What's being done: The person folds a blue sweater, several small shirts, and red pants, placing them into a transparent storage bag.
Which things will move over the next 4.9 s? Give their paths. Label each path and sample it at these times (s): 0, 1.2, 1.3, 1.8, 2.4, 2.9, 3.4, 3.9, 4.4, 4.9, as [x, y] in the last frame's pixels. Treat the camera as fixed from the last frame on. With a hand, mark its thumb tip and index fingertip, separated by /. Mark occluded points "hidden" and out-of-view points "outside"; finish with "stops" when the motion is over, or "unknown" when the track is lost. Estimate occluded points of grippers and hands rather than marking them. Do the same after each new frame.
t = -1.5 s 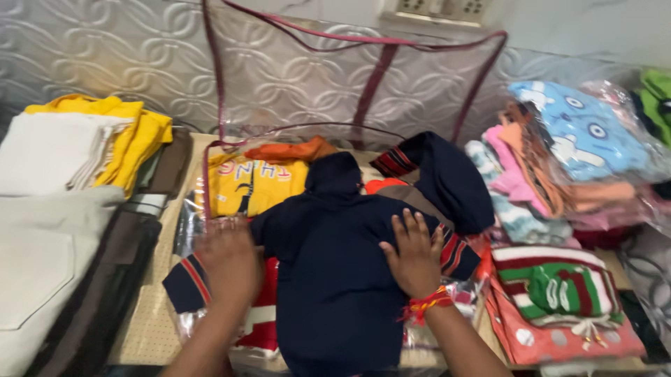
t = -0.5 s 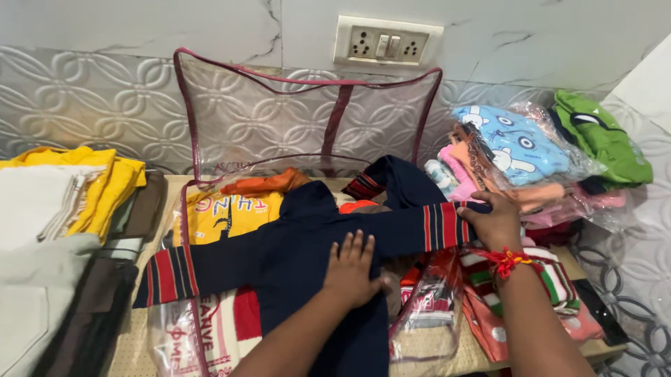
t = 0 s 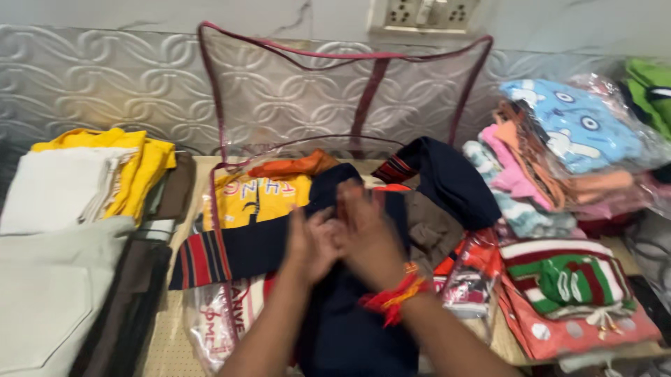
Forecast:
navy hooded sweater with patterned front: [346, 298] [348, 274] [347, 276] [360, 283] [355, 278] [344, 275] [344, 278] [356, 320] [335, 287] [338, 277]
left hand: [294, 208]/[326, 217] [194, 242]/[164, 244] [194, 251]/[187, 270] [217, 225]/[209, 232] [345, 267]/[323, 230] [324, 254]/[306, 219] [305, 323]/[286, 315] outside/[278, 368] [364, 274]/[345, 244] [376, 284]/[355, 248]
right hand: [345, 225]/[354, 190] [357, 233]/[378, 209] [357, 231]/[381, 208] [298, 245]/[303, 234] [381, 217]/[389, 210] [345, 242]/[356, 220] [399, 317]/[412, 304] [421, 373]/outside [344, 194]/[341, 192] [334, 190]/[334, 178]

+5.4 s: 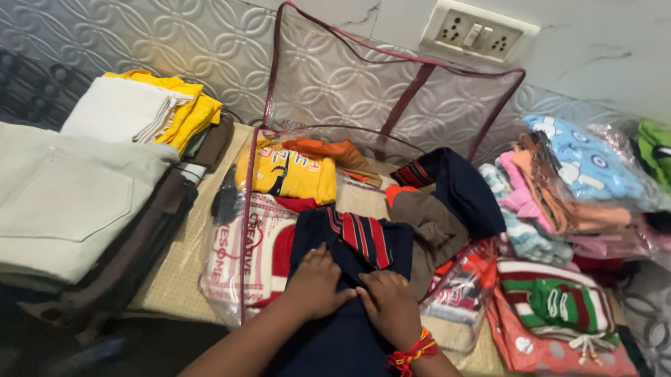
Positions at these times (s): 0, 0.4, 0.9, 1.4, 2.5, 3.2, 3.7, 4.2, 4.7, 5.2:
navy hooded sweater with patterned front: [351, 293] [350, 318] [356, 311] [351, 318] [352, 229] [355, 277] [343, 274] [339, 270] [348, 285] [402, 339]
navy pants with red striped cuffs: [459, 188] [459, 188] [459, 188] [459, 188] [459, 188] [459, 188] [459, 188] [459, 188] [462, 187] [500, 139]
left hand: [354, 292]/[341, 254] [350, 273]/[341, 240] [304, 303]/[331, 270] [275, 356]/[301, 345] [304, 211]/[303, 207] [304, 264]/[312, 255] [336, 297]/[318, 269] [352, 285]/[335, 248] [311, 298]/[292, 247] [356, 288]/[327, 214]
right hand: [360, 291]/[362, 276] [367, 262]/[380, 238] [421, 318]/[412, 289] [418, 376]/[404, 360] [407, 236]/[409, 233] [410, 268]/[414, 248] [361, 279]/[375, 250] [359, 274]/[376, 245] [485, 240]/[499, 216] [563, 81]/[558, 63]

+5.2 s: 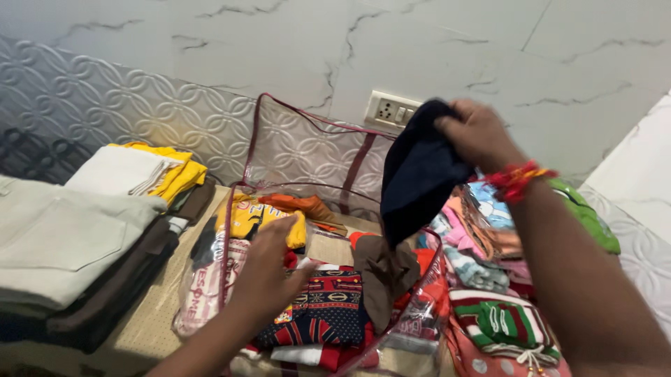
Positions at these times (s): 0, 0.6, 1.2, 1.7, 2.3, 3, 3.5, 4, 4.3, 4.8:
navy pants with red striped cuffs: [419, 168] [349, 289] [348, 283] [356, 283] [361, 287] [412, 280] [416, 294] [390, 276] [341, 288] [321, 278]
left hand: [319, 269]/[296, 214] [286, 287]/[285, 272] [252, 279]/[249, 267] [278, 285]/[274, 293] [289, 283]/[284, 280] [400, 246]/[391, 237] [378, 274]/[372, 285] [368, 270]/[367, 270] [289, 281]/[286, 277] [288, 265]/[289, 269]
right hand: [440, 124]/[437, 114] [444, 244]/[440, 243] [337, 296]/[345, 272] [413, 284]/[430, 286] [426, 277]/[442, 267] [375, 290]/[375, 276] [415, 301]/[397, 293] [409, 302]/[391, 298] [372, 304]/[373, 304] [354, 285]/[378, 268]

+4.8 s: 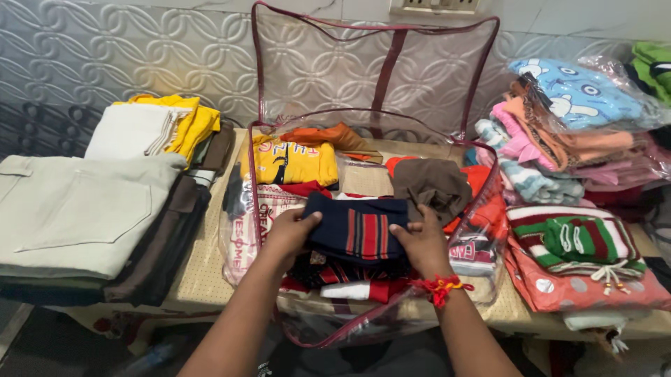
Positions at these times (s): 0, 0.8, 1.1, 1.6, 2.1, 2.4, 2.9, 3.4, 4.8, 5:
navy hooded sweater with patterned front: [335, 273] [335, 273] [362, 278] [369, 279] [473, 257] [518, 279] [617, 260] [605, 263] [576, 266] [576, 266]
navy pants with red striped cuffs: [356, 228] [358, 245] [361, 244] [363, 241] [456, 214] [489, 241] [603, 235] [588, 237] [583, 238] [599, 237]
left hand: [320, 217]/[323, 219] [338, 234]/[315, 215] [325, 241]/[308, 249] [332, 229]/[321, 234] [413, 201]/[412, 208] [441, 214]/[444, 226] [551, 214]/[545, 216] [561, 222]/[539, 221] [472, 188]/[478, 166] [362, 184]/[353, 166]
right hand: [394, 230]/[421, 209] [368, 235]/[388, 213] [402, 233]/[422, 238] [400, 238]/[403, 239] [438, 211]/[418, 214] [500, 227]/[472, 223] outside/[661, 224] outside/[666, 243] [612, 222]/[626, 218] [561, 197]/[566, 187]

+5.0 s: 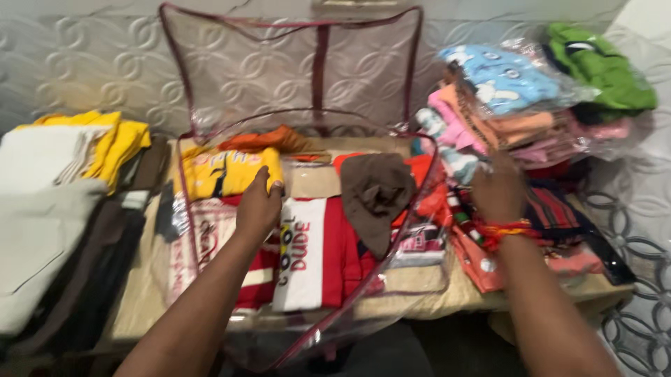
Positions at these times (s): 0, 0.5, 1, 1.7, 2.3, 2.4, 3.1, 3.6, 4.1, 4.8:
small brown shirt: [377, 194] [377, 194] [377, 194] [334, 174] [289, 273] [282, 270] [283, 190] [277, 97] [281, 227] [294, 226]
left hand: [283, 187]/[273, 168] [321, 249]/[294, 221] [327, 257]/[312, 215] [326, 249]/[310, 220] [285, 275]/[251, 238] [276, 284]/[253, 257] [161, 161]/[169, 143] [147, 113]/[155, 95] [212, 299]/[222, 293] [343, 303]/[334, 251]
right hand: [474, 176]/[478, 166] [350, 274]/[364, 274] [373, 277]/[400, 273] [329, 170]/[334, 157] [320, 281]/[318, 266] [316, 264]/[321, 250] [391, 77]/[380, 71] [433, 60]/[420, 45] [397, 242]/[386, 234] [421, 223]/[433, 219]

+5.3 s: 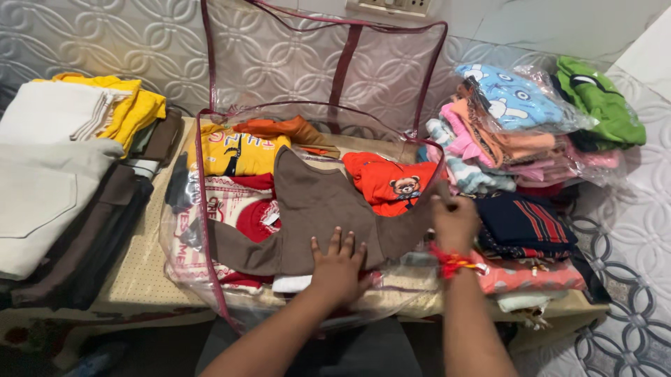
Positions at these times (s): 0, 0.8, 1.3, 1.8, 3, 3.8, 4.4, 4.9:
small brown shirt: [320, 215] [323, 212] [343, 227] [331, 242] [330, 223] [361, 212] [346, 220] [333, 225]
left hand: [369, 283]/[359, 244] [312, 241]/[294, 230] [327, 254]/[307, 238] [305, 164]/[292, 162] [233, 248]/[207, 236] [328, 204]/[327, 207] [335, 257]/[314, 229] [295, 254]/[294, 261]
right hand: [431, 199]/[442, 204] [367, 236]/[376, 239] [394, 247]/[398, 255] [343, 183]/[343, 176] [296, 243]/[316, 220] [339, 216]/[325, 209] [377, 251]/[396, 234] [385, 247]/[382, 249]

